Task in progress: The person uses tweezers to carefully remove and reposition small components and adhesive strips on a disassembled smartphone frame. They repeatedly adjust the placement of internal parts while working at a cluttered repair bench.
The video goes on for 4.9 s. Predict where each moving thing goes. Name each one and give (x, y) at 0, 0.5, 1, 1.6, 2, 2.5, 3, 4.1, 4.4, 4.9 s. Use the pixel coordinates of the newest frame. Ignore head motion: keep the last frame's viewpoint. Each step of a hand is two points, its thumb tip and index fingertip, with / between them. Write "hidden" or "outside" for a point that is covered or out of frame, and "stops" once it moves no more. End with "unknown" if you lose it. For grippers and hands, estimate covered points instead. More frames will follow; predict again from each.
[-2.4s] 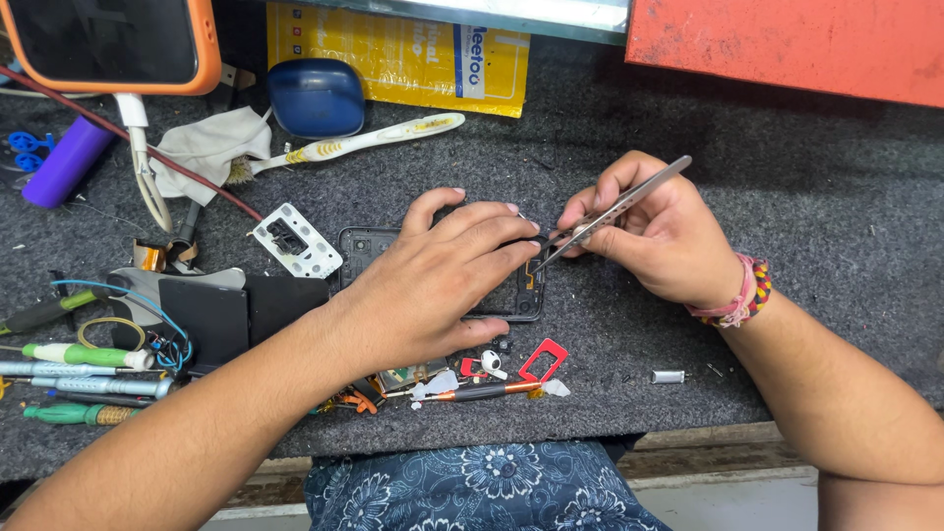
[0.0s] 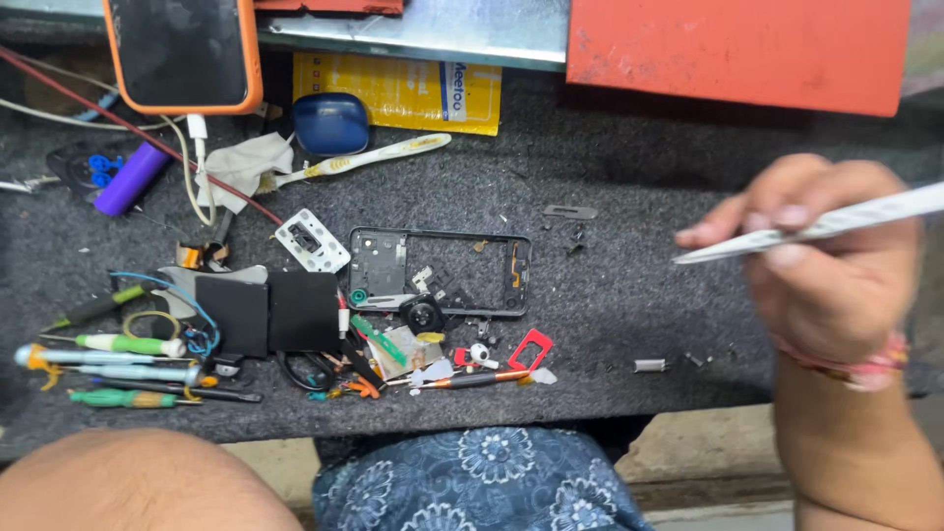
metal tweezers: (819, 227) (802, 178) (607, 192) (603, 227) (602, 225) (605, 225) (609, 224) (538, 277) (533, 273) (532, 269)
right hand: (788, 243)/(797, 226) (770, 204)/(773, 177) (584, 204)/(580, 198) (575, 249)/(577, 234) (570, 244)/(570, 238) (574, 245)/(576, 239) (580, 243)/(583, 237) (545, 285)/(527, 261) (547, 284)/(532, 265) (542, 283)/(533, 266)

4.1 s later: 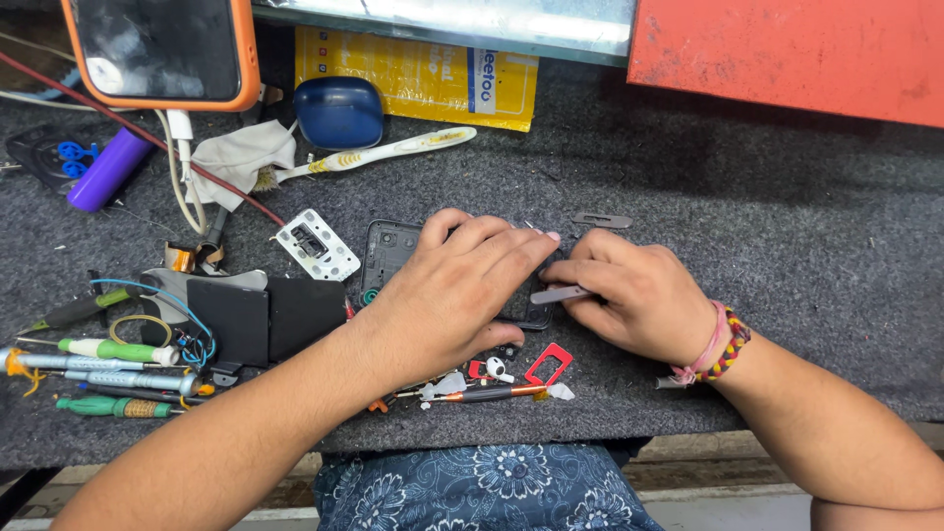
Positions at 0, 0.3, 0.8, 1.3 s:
metal tweezers: (561, 294) (556, 289) (555, 286) (585, 265)
right hand: (568, 302)/(550, 277) (570, 300)/(555, 282) (564, 301)/(556, 282) (582, 280)/(564, 259)

